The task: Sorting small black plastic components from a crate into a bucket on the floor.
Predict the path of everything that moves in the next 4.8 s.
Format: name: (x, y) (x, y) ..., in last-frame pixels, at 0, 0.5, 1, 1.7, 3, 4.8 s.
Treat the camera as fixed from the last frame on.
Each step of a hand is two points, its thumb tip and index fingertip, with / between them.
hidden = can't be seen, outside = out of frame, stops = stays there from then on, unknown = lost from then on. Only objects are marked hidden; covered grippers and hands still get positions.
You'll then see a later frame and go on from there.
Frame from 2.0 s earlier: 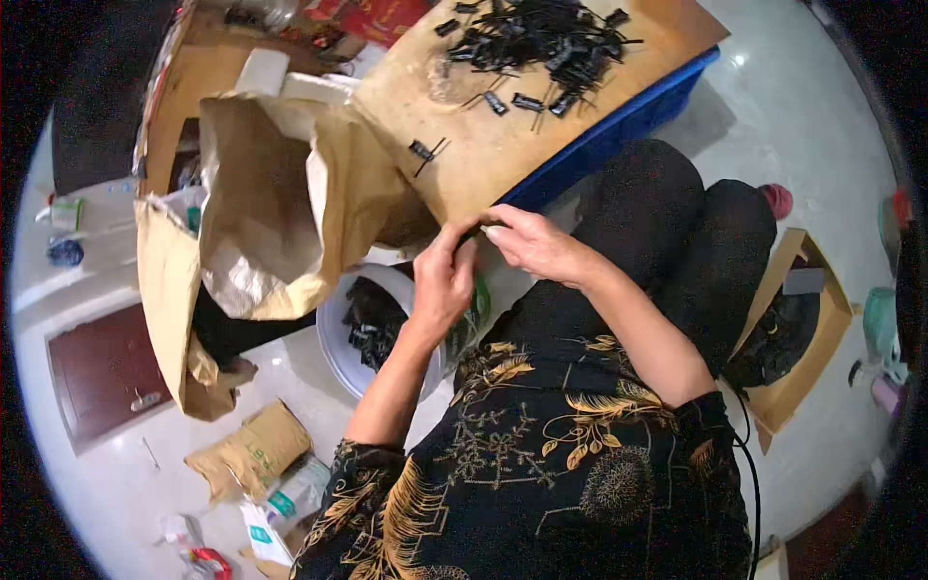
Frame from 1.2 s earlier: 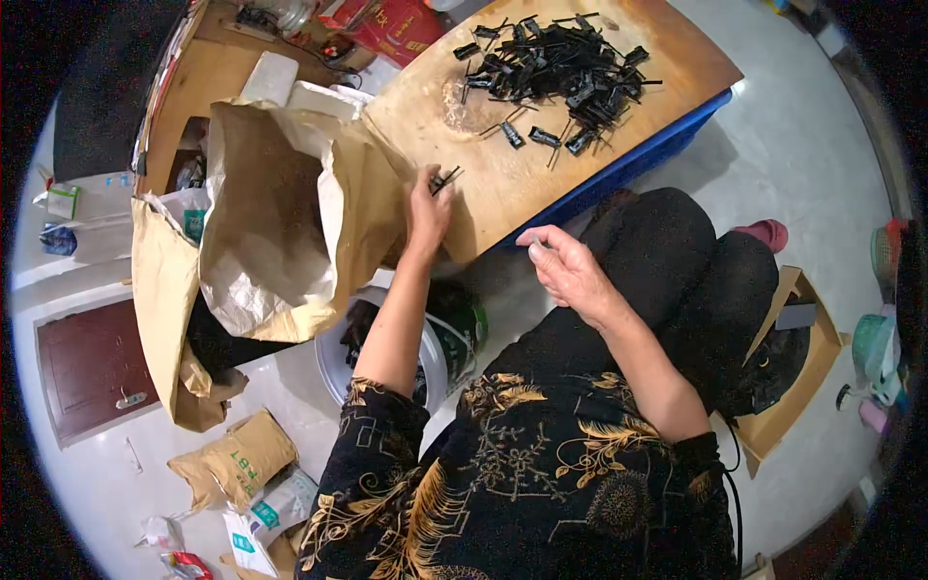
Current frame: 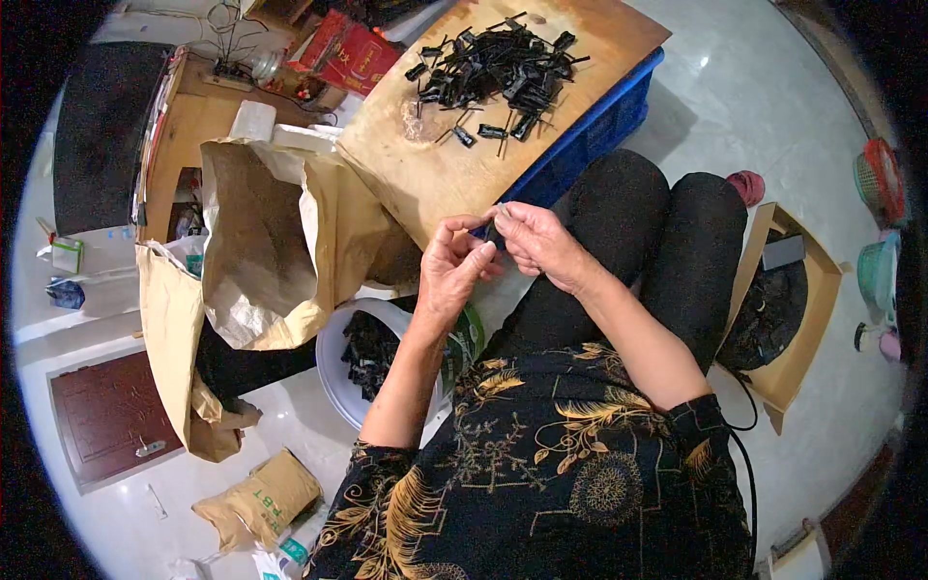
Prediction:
small black plastic component: (480, 231) (480, 225) (486, 211) (453, 222) (470, 221) hidden
small black plastic component: (464, 136) (464, 136) (464, 136) (464, 136) (464, 136) (493, 257)
left hand: (492, 246)/(486, 224) (482, 238)/(480, 215) (483, 230)/(476, 206) (447, 225)/(447, 201) (481, 232)/(474, 212) (490, 263)/(488, 223)
right hand: (502, 214)/(502, 234) (492, 229)/(478, 225) (488, 219)/(480, 208) (487, 225)/(483, 226) (486, 228)/(488, 232) (500, 231)/(489, 242)

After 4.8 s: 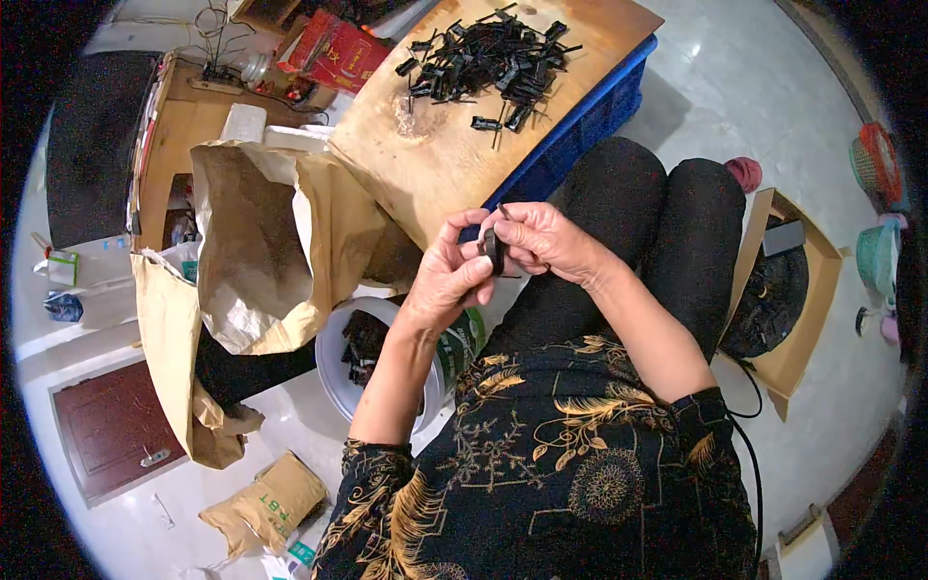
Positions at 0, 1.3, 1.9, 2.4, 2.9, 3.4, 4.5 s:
small black plastic component: (492, 251) (460, 216) (470, 221) (480, 230) (486, 206) (464, 220) hidden
small metal blade: (503, 212) hidden (512, 192) (501, 203) hidden hidden (495, 209)
left hand: (489, 258)/(485, 217) (477, 223)/(462, 196) (465, 218)/(475, 191) (488, 240)/(493, 208) (483, 226)/(481, 201) (468, 234)/(466, 211) (496, 136)/(489, 126)
right hand: (498, 224)/(487, 237) (482, 217)/(482, 218) (495, 212)/(485, 206) (488, 223)/(486, 217) (490, 213)/(478, 203) (474, 226)/(464, 218) (488, 215)/(480, 215)

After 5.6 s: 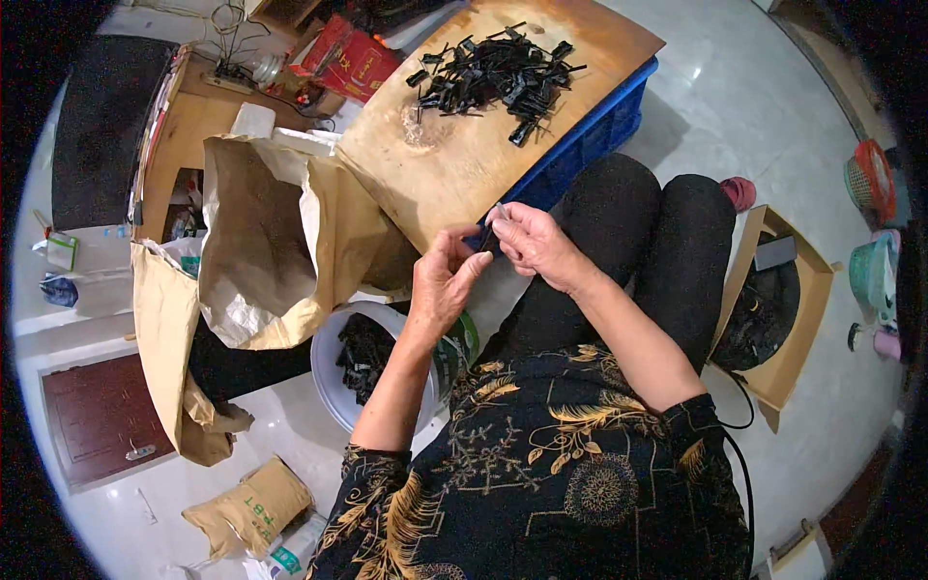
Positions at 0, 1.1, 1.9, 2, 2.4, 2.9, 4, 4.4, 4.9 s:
small black plastic component: (477, 241) (485, 234) (494, 211) (493, 209) (476, 223) (484, 230) hidden hidden hidden
small black plastic component: (522, 132) (522, 132) (522, 132) (522, 132) (522, 132) (522, 132) (522, 132) (522, 136) (434, 166)
small metal blade: (502, 212) hidden hidden hidden (494, 217) (504, 216) hidden hidden (513, 196)
left hand: (487, 259)/(477, 235) (484, 245)/(487, 222) (487, 226)/(487, 204) (486, 227)/(487, 202) (474, 230)/(476, 202) (491, 243)/(492, 212) (486, 171)/(483, 175) (521, 145)/(511, 139) (433, 177)/(434, 170)
right hand: (495, 223)/(497, 235) (499, 216)/(483, 221) (493, 218)/(486, 209) (493, 217)/(485, 209) (489, 221)/(476, 222) (495, 232)/(493, 238) (502, 201)/(499, 202) stops

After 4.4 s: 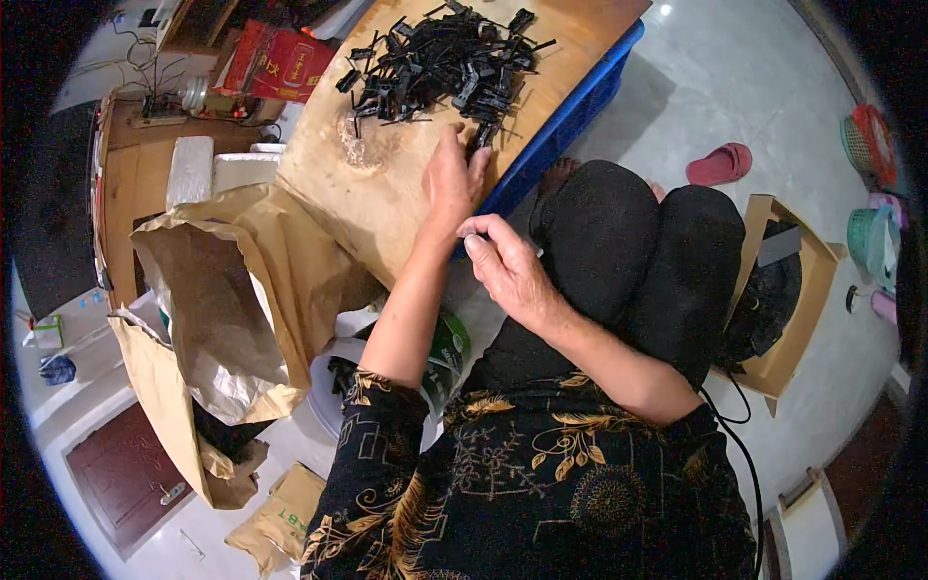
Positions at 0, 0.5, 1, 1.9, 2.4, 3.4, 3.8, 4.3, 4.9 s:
small black plastic component: (480, 138) (381, 195) (421, 270) (435, 267) (432, 266) (458, 307) (449, 297) (444, 262) (443, 256)
small metal blade: hidden (478, 229) hidden hidden hidden hidden (473, 250) hidden hidden
left hand: (481, 146)/(467, 139) (384, 204)/(384, 193) (436, 270)/(432, 244) (458, 276)/(446, 237) (457, 270)/(444, 245) (444, 282)/(457, 249) (465, 300)/(465, 263) (451, 272)/(444, 240) (444, 266)/(439, 239)
right hand: (468, 239)/(461, 235) (467, 244)/(462, 231) (451, 291)/(447, 284) (460, 254)/(458, 265) (452, 260)/(459, 262) (461, 279)/(446, 270) (458, 273)/(456, 270) (456, 265)/(440, 251) (448, 254)/(440, 241)

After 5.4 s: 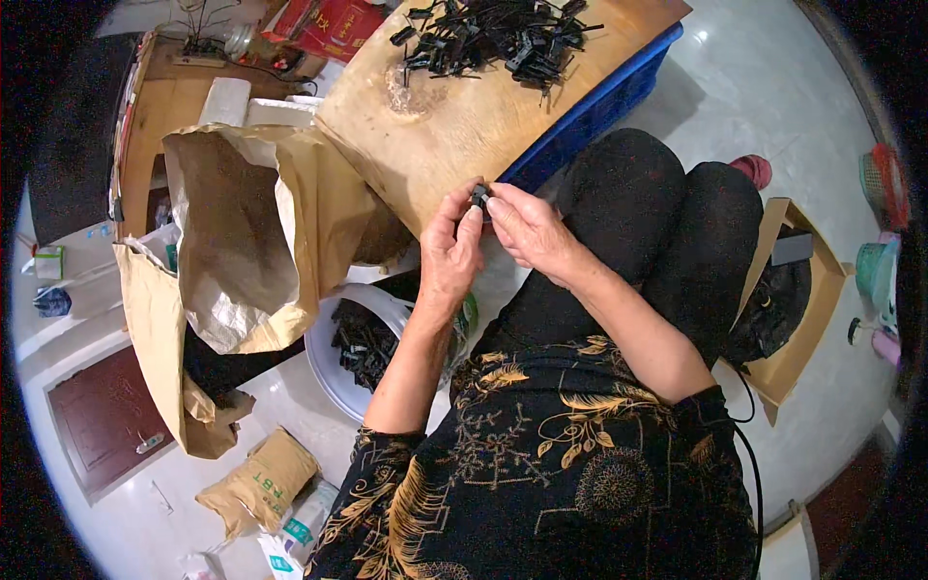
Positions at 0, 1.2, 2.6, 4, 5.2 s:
handful of black plastic components: hidden (352, 328) (443, 129) (427, 119) (427, 119)
left hand: (478, 207)/(479, 184) (369, 341)/(361, 326) (441, 142)/(428, 135) (490, 232)/(480, 192) (497, 233)/(468, 178)
right hand: (491, 201)/(474, 197) (473, 224)/(463, 221) (512, 182)/(503, 192) (502, 207)/(497, 211) (491, 208)/(487, 200)

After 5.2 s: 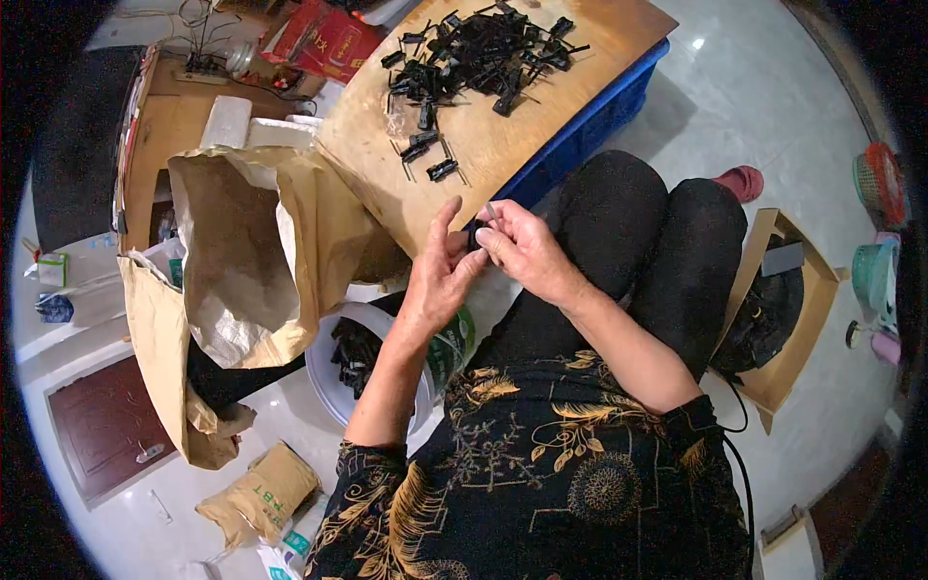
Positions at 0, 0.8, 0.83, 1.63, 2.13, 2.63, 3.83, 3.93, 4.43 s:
small black plastic component: (476, 233) (472, 216) (472, 217) (460, 223) (466, 245) (463, 243) (443, 230) (433, 224) hidden
small black plastic component: (442, 170) (442, 170) (442, 170) (442, 170) (442, 170) (442, 170) (442, 170) (442, 170) (440, 150)
small metal blade: (490, 212) hidden hidden hidden hidden (481, 230) hidden hidden hidden
left hand: (486, 255)/(458, 203) (473, 232)/(471, 202) (473, 232)/(470, 201) (462, 237)/(462, 199) (460, 250)/(472, 213) (476, 256)/(471, 229) (437, 196)/(444, 210) (428, 183)/(436, 197) (447, 155)/(436, 156)
right hand: (480, 231)/(476, 223) (481, 223)/(468, 220) (480, 223)/(467, 218) (480, 230)/(470, 246) (483, 241)/(477, 250) (475, 246)/(471, 256) (472, 234)/(471, 225) stops

